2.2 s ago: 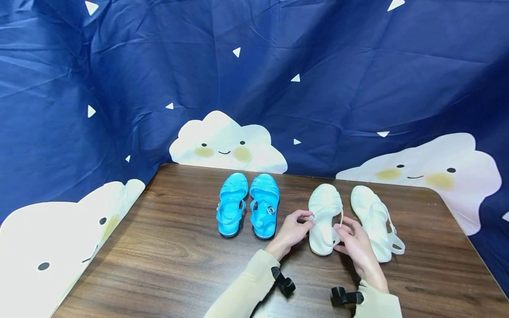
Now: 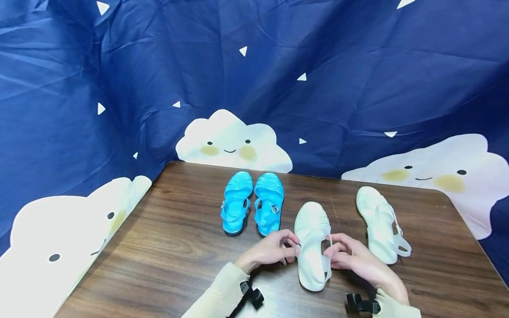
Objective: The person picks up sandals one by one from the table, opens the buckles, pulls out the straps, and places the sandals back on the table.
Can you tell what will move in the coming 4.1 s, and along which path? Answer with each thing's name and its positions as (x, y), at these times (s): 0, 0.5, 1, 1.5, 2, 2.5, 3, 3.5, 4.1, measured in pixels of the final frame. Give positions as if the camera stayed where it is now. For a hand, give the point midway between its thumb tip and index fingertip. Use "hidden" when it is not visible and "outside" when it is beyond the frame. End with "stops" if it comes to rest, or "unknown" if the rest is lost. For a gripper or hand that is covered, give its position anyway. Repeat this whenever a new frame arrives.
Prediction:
white sandal: (313, 245) (310, 255) stops
left hand: (305, 248) (303, 260) (302, 262) (305, 264) (303, 270) stops
right hand: (333, 244) (328, 251) (329, 243) (302, 252) (298, 259) (302, 263) (305, 265) stops

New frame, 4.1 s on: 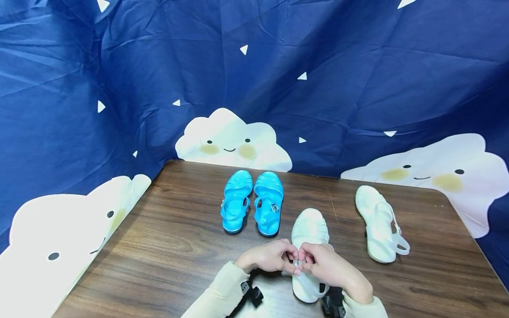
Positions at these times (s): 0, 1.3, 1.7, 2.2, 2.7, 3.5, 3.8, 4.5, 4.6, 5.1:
left hand: (303, 269) (303, 269) (303, 269) (303, 268) (303, 268) (304, 262) (304, 262) (309, 254) stops
right hand: (307, 263) (305, 260) (304, 261) (305, 260) (306, 259) (307, 255) (306, 255) (312, 250) (313, 252) (309, 255)

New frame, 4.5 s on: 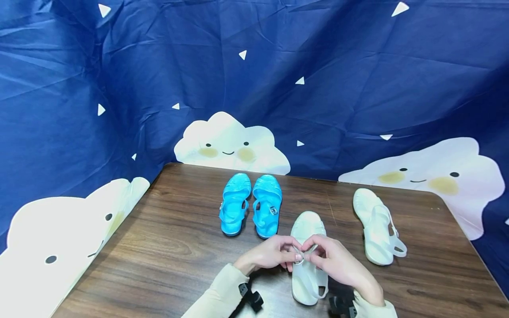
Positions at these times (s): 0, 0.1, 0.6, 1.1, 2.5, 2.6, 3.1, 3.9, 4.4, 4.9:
left hand: (308, 256) (308, 256) (306, 258) (304, 260) (301, 263) stops

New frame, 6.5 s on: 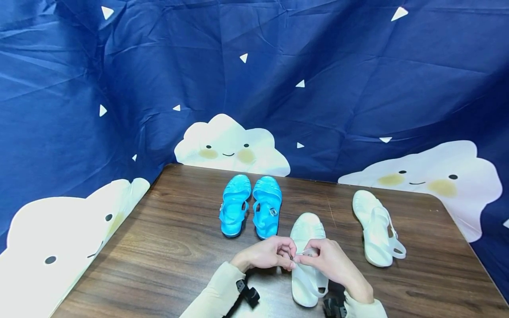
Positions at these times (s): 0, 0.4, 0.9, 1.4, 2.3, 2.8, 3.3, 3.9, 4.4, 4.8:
left hand: (301, 263) (300, 263) (300, 264) (299, 261) (299, 258) (299, 254) stops
right hand: (307, 258) (307, 258) (304, 254) (308, 250) (310, 255) (305, 259) (318, 242) (321, 253) (315, 253) (318, 244)

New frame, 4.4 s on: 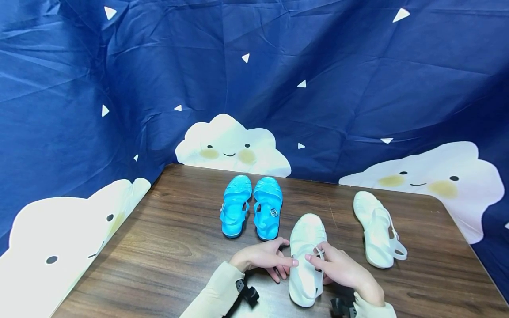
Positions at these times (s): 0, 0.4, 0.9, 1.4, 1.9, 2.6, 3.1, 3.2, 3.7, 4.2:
white sandal: (307, 259) (307, 259) (307, 259) (307, 259) (307, 255) (307, 249) (309, 244) (309, 242) (310, 234) (310, 234)
right hand: (316, 254) (319, 245) (319, 245) (318, 248) (323, 249) (326, 243) (329, 237) (330, 236) (328, 236) (327, 241)

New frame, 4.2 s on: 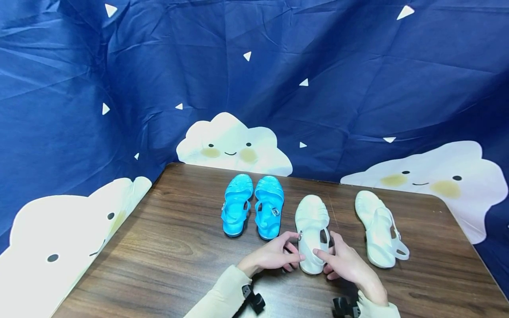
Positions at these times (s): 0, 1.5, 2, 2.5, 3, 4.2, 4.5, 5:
white sandal: (312, 233) (314, 224) (315, 220) stops
left hand: (308, 246) (310, 244) (311, 243) (312, 243) (313, 244) (307, 234) (312, 229) (359, 244)
right hand: (328, 240) (327, 235) (330, 234) (329, 234) (329, 233) (349, 220) (387, 220) (415, 228)

